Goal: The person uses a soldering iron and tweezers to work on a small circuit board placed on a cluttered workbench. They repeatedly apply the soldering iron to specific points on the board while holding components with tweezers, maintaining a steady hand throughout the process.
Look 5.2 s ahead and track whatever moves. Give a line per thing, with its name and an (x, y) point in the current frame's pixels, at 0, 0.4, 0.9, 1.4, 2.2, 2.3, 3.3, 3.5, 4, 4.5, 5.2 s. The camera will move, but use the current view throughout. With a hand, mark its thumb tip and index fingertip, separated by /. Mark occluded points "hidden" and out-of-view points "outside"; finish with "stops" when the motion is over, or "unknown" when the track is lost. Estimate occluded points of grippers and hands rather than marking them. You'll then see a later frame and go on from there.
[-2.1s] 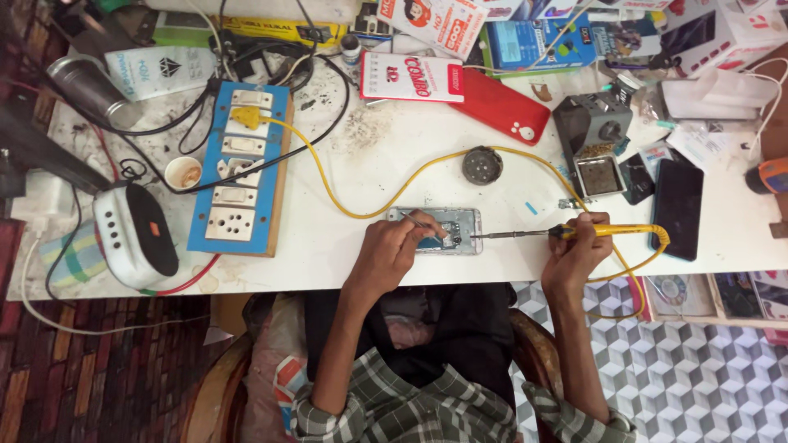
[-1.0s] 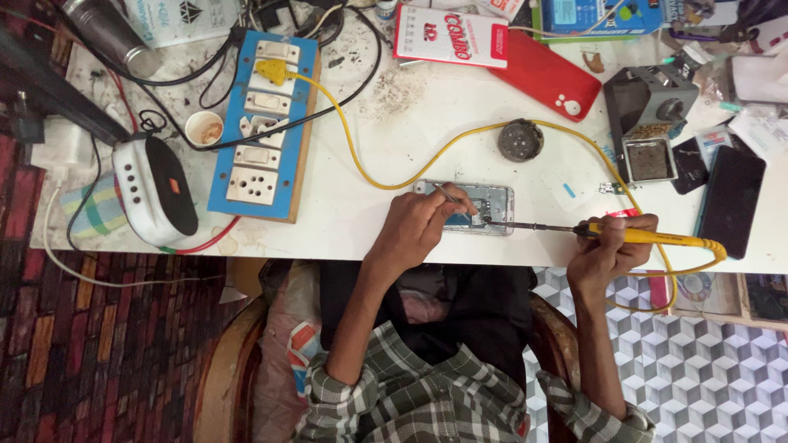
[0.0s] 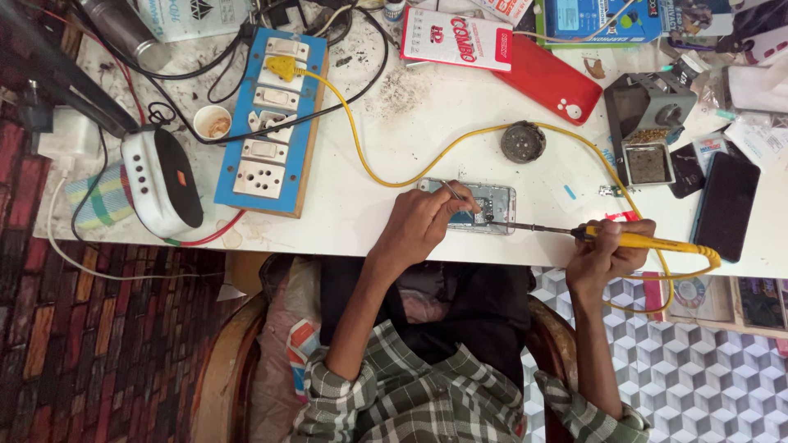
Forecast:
yellow soldering iron: (589, 234) (591, 236) (589, 236) (599, 226) (593, 224) (593, 226) (589, 223) (597, 215) (591, 213) stops
right hand: (616, 222)/(609, 231) (623, 225)/(624, 233) (617, 222)/(614, 233) (635, 212)/(623, 225) (619, 207)/(614, 223) (619, 207)/(614, 223) (618, 207)/(613, 215) (627, 203)/(614, 211) (620, 195)/(612, 212) stops

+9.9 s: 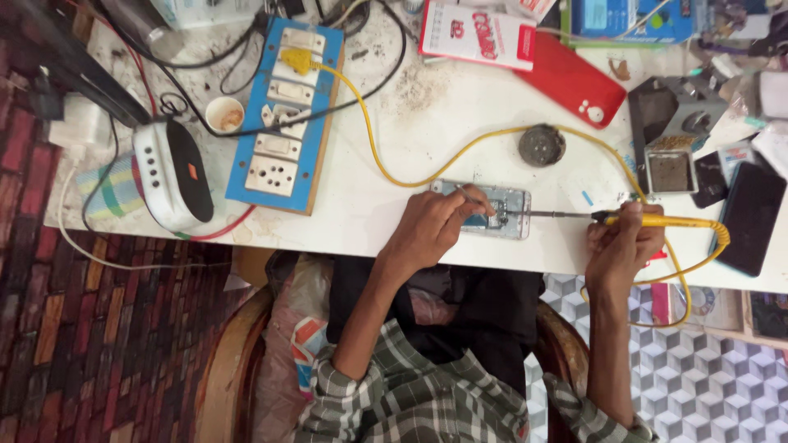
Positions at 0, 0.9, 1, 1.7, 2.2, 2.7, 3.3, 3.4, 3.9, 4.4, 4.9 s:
yellow soldering iron: (607, 218) (616, 215) (613, 215) (618, 216) (625, 216) (624, 216) (621, 221) stops
metal tweezers: (473, 202) (462, 186) (465, 191) (449, 193) (456, 161) (427, 162) (424, 173) (420, 174) (432, 190) (431, 195) (440, 180)
left hand: (471, 206)/(480, 210) (470, 198)/(472, 193) (481, 195)/(481, 197) (461, 196)/(465, 199) (461, 154)/(478, 166) (426, 152)/(447, 158) (430, 172)/(447, 178) (430, 173)/(448, 182) (443, 191)/(450, 212) (437, 199)/(463, 189) (441, 180)/(459, 182)
right hand: (636, 204)/(624, 218) (643, 210)/(631, 217) (643, 207)/(630, 216) (650, 207)/(631, 215) (662, 210)/(641, 218) (660, 210)/(637, 221) (661, 214)/(636, 222) stops

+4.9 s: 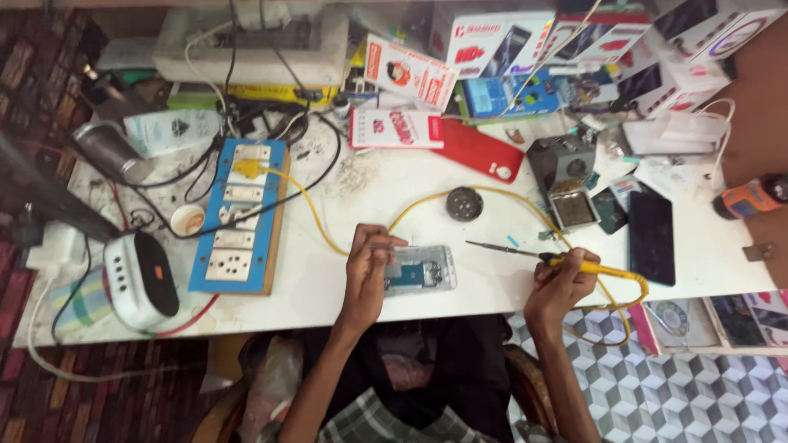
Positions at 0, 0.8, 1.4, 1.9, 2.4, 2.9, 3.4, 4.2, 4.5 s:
yellow soldering iron: (554, 260) (549, 263) (548, 264) (542, 268) (537, 263) (536, 262) (537, 264) (549, 252) (547, 253)
metal tweezers: (384, 247) (402, 259) (398, 256) (405, 260) (414, 267) (412, 266) stops
left hand: (383, 247)/(402, 247) (406, 255)/(418, 248) (401, 250)/(411, 244) (411, 258)/(414, 252) (421, 272)/(416, 279) (414, 272)/(414, 279) (415, 272)/(420, 274) (409, 266)/(421, 268) (409, 269)/(423, 266)
right hand: (581, 250)/(568, 258) (577, 249)/(566, 261) (575, 250)/(566, 263) (568, 248)/(562, 263) (559, 243)/(556, 258) (557, 244)/(555, 257) (556, 247)/(553, 258) (567, 248)/(563, 250) (575, 247)/(563, 252)

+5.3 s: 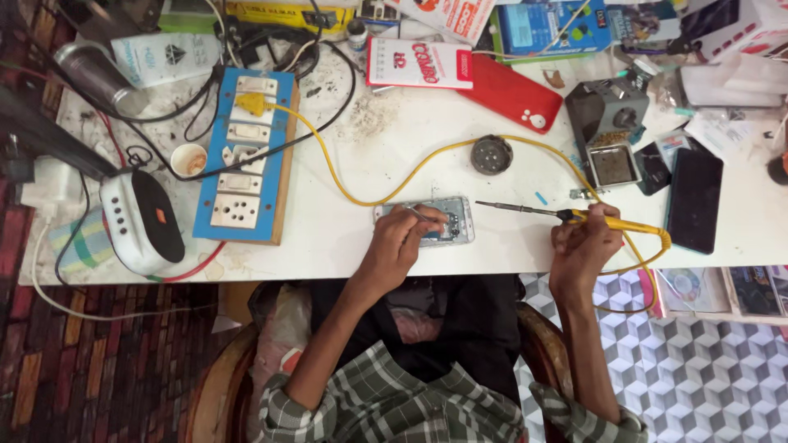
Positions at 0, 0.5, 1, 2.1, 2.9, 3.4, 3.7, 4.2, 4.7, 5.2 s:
yellow soldering iron: (573, 217) (557, 222) stops
left hand: (427, 219)/(430, 230) (426, 226)/(435, 234) (431, 222)/(430, 236) (435, 225)/(433, 240) (435, 227)/(438, 237) stops
right hand: (599, 207)/(591, 213) (579, 208)/(576, 216) (575, 209)/(572, 214) (574, 206)/(571, 213) (575, 206)/(572, 214) (576, 201)/(574, 211) (574, 201)/(571, 211) (577, 204)/(574, 213) (578, 201)/(573, 211) (582, 205)/(578, 215)

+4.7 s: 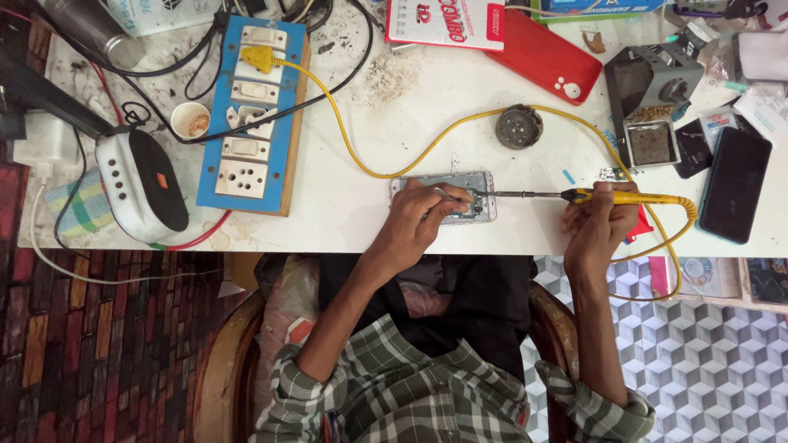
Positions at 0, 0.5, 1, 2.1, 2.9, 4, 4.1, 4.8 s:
right hand: (608, 181)/(601, 192) (611, 186)/(606, 196) (613, 184)/(607, 195) (612, 187)/(610, 193) (615, 187)/(609, 194) (615, 185)/(607, 193) (612, 187)/(606, 193) (624, 188)/(607, 193)

